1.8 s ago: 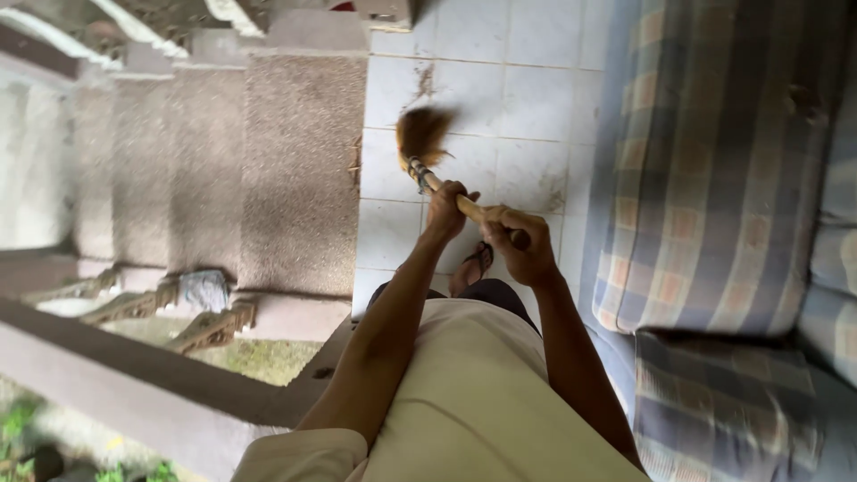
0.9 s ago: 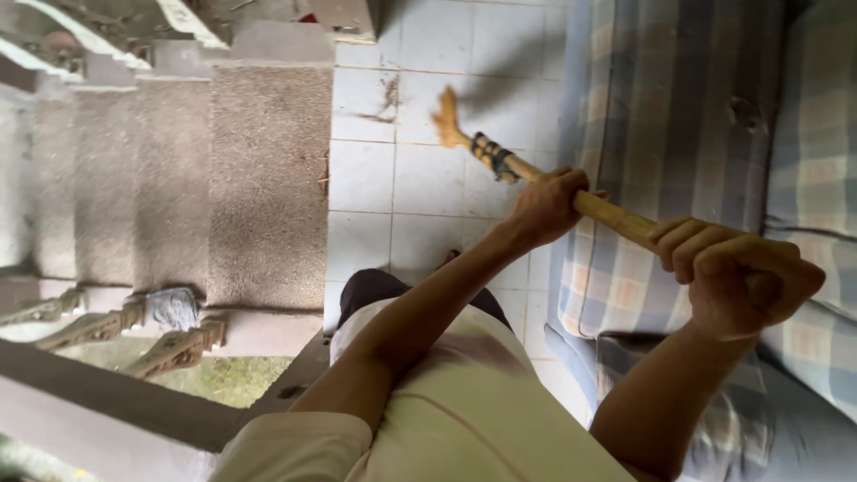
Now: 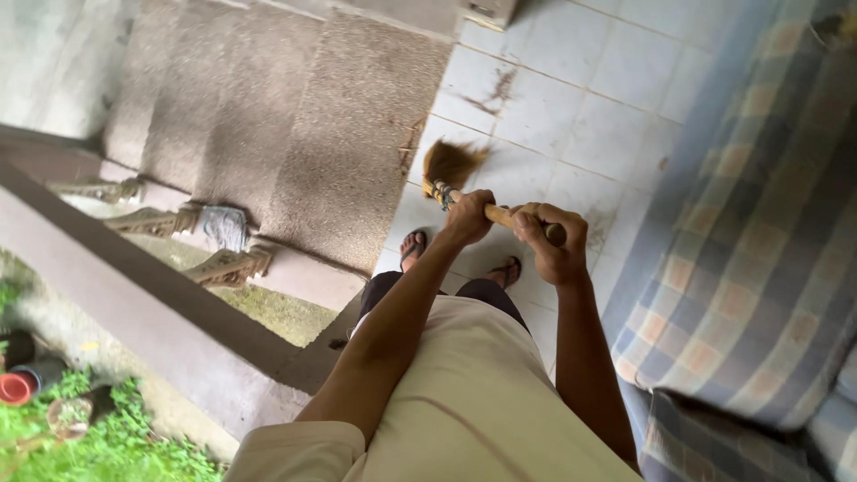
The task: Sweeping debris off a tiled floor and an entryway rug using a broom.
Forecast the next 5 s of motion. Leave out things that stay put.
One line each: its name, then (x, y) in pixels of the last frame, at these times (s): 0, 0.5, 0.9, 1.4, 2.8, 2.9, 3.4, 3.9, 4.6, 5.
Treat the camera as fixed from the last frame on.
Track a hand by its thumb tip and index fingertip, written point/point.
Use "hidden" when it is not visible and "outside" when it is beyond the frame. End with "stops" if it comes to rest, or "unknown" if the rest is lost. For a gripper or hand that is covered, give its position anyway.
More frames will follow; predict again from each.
soft grass broom with wooden handle: (466, 202) (508, 183) (687, 239) (678, 205) (625, 54) (652, 59) (626, 49) (556, 8) outside outside
left hand: (497, 213)/(493, 208) (553, 196)/(545, 194) (699, 268)/(698, 257) (663, 223)/(677, 217) (685, 113)/(671, 108) (704, 123)/(690, 118) (636, 86)/(631, 89) (580, 36)/(564, 46) outside (683, 0)/(678, 5)
right hand: (524, 215)/(524, 233) (644, 225)/(636, 233) (839, 338)/outside (756, 235)/(742, 240) outside outside (698, 21)/(689, 28) (640, 6)/(633, 18) outside outside

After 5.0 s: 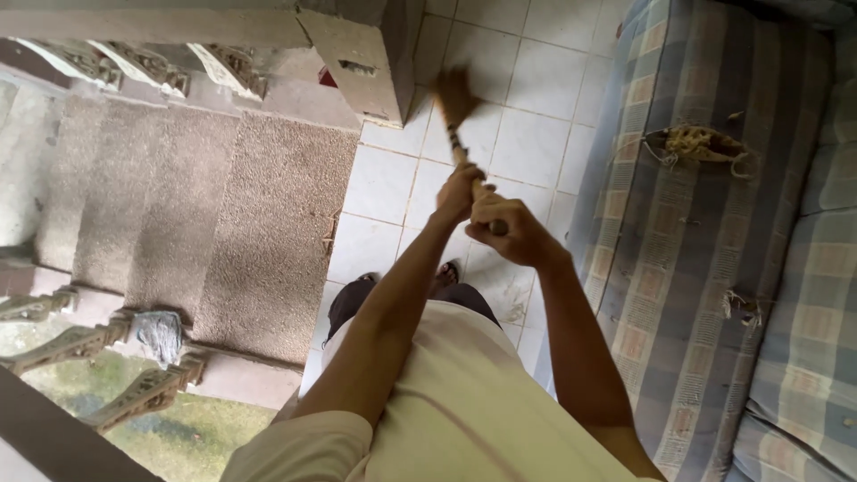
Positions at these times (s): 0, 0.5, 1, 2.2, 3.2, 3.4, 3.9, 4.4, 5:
soft grass broom with wooden handle: (463, 163) (377, 198) (298, 162) (33, 114) (40, 103) (37, 132) (19, 212) (33, 232) (14, 265)
left hand: (485, 175)/(485, 175) (418, 210)/(410, 209) (372, 165)/(355, 176) (121, 86)/(128, 106) (87, 76)/(106, 93) (73, 104)/(99, 118) (38, 185)/(66, 192) (49, 214)/(77, 216) (42, 253)/(65, 251)
right hand: (466, 231)/(475, 230) (399, 237)/(411, 239) (341, 181)/(356, 194) outside outside outside outside outside outside

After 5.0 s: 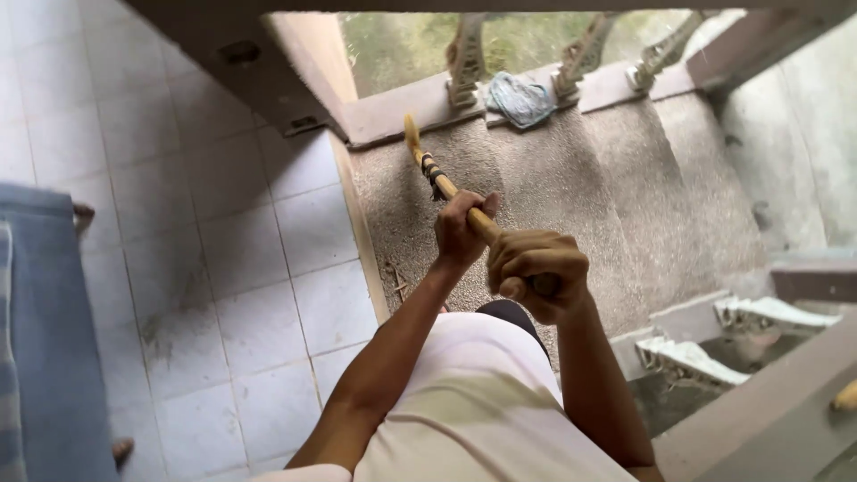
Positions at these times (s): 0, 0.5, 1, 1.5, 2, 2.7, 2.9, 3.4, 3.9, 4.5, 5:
soft grass broom with wooden handle: (455, 195) (377, 210) (432, 189) (450, 169) (417, 179) (489, 172) (497, 166) (389, 192) (469, 167) (432, 161) (406, 182)
left hand: (497, 196)/(483, 209) (419, 198)/(413, 213) (462, 181)/(453, 189) (472, 163)/(463, 181) (438, 171)/(434, 186) (504, 178)/(492, 184) (512, 174)/(498, 181) (412, 176)/(409, 191) (488, 175)/(477, 183) (454, 159)/(444, 165) (432, 182)/(423, 188)
right hand: (499, 287)/(506, 285) (409, 266)/(434, 257) (458, 218)/(481, 221) (505, 202)/(526, 206) (447, 228)/(474, 226) (458, 224)/(480, 229) (458, 227)/(489, 228) (418, 225)/(440, 224) (456, 206)/(470, 214) (430, 213)/(464, 211) (415, 220)/(431, 222)

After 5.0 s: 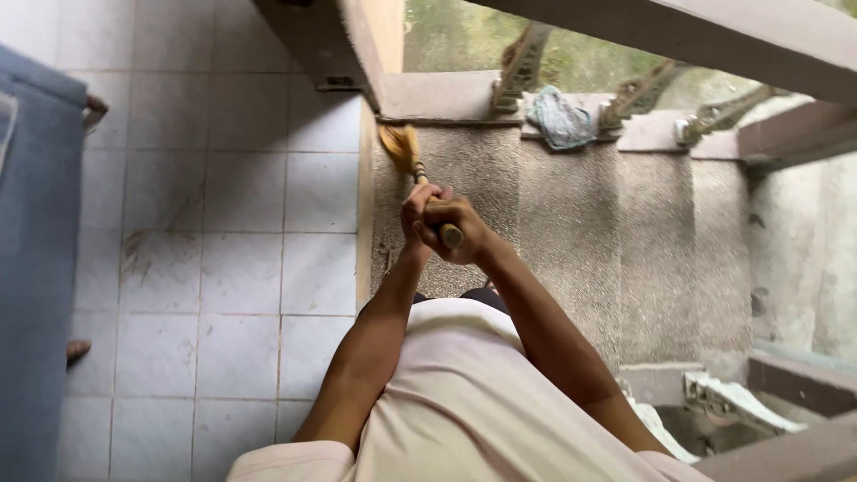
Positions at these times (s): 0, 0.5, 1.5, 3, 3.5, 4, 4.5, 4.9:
soft grass broom with wooden handle: (423, 185) (516, 193) (455, 193) (490, 198) (480, 186) (417, 199) (528, 209) (454, 186)
left hand: (450, 189)/(439, 192) (526, 210)/(514, 205) (476, 197)/(465, 200) (496, 208)/(494, 200) (468, 188)/(462, 185) (432, 190)/(430, 186) (528, 215)/(520, 210) (455, 191)/(450, 184)
right hand: (421, 229)/(436, 236) (475, 232)/(490, 240) (442, 240)/(461, 247) (467, 221)/(486, 234) (420, 236)/(447, 245) (420, 222)/(446, 235) (471, 227)/(487, 242) (400, 245)/(424, 252)

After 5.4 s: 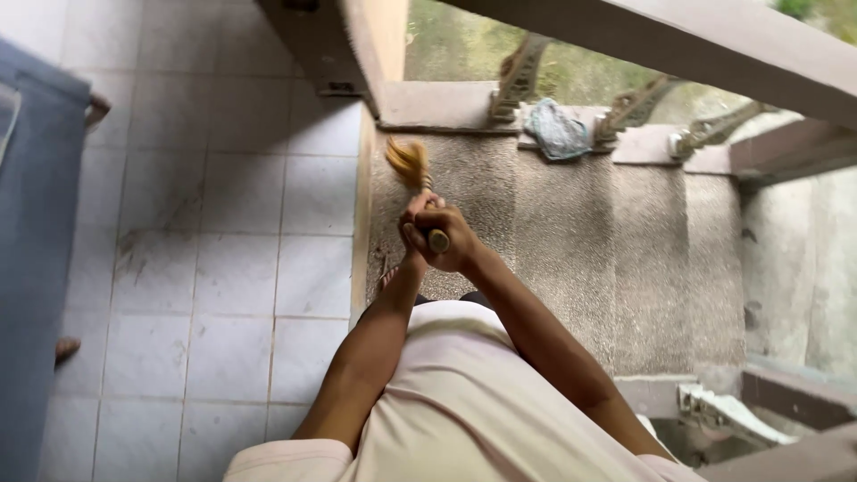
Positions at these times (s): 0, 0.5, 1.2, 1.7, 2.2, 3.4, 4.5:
soft grass broom with wooden handle: (426, 194) (510, 196) (413, 196) (513, 191) (420, 177) (462, 166) (480, 181)
left hand: (436, 200)/(436, 198) (505, 195)/(499, 187) (429, 196)/(428, 191) (509, 197)/(510, 187) (429, 182)/(425, 172) (461, 179)/(456, 166) (482, 185)/(475, 178)
right hand: (411, 229)/(423, 242) (450, 223)/(468, 234) (417, 218)/(436, 231) (454, 221)/(472, 234) (391, 221)/(401, 225) (417, 200)/(439, 215) (431, 213)/(456, 228)

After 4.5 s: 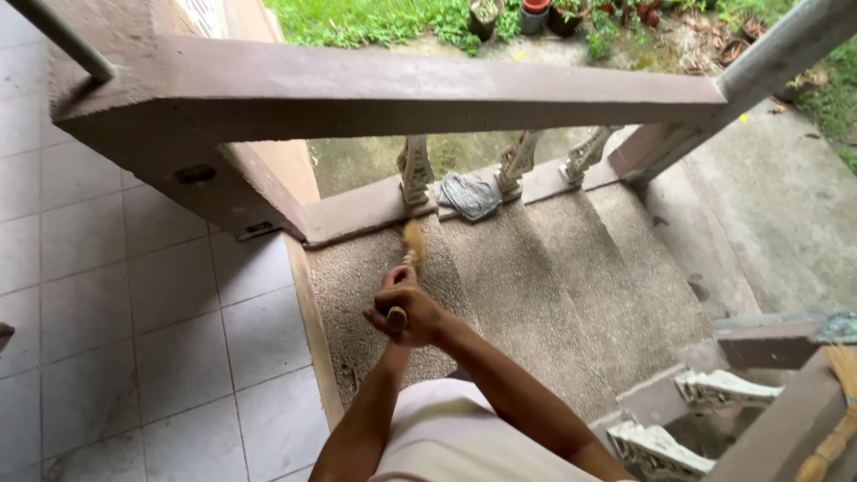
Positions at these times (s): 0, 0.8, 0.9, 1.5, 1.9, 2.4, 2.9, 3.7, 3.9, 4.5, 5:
soft grass broom with wooden handle: (406, 270) (414, 273) (412, 273) (346, 293) (419, 272) (389, 273) (367, 288) (358, 275) (345, 291) (419, 265) (328, 306)
left hand: (412, 271)/(404, 267) (420, 276)/(420, 271) (416, 273)/(415, 269) (372, 273)/(371, 274) (425, 277)/(429, 270) (397, 283)/(393, 277) (381, 280)/(389, 282) (377, 268)/(376, 266) (365, 273)/(368, 274) (396, 277)/(394, 271) (349, 289)/(345, 286)
right hand: (368, 319)/(395, 323) (384, 317)/(403, 321) (371, 319)/(393, 322) (368, 306)/(376, 309) (391, 302)/(413, 312) (361, 311)/(387, 314) (366, 305)/(368, 311) (352, 311)/(379, 316) (358, 304)/(375, 310) (380, 309)/(403, 311) (347, 330)/(361, 332)

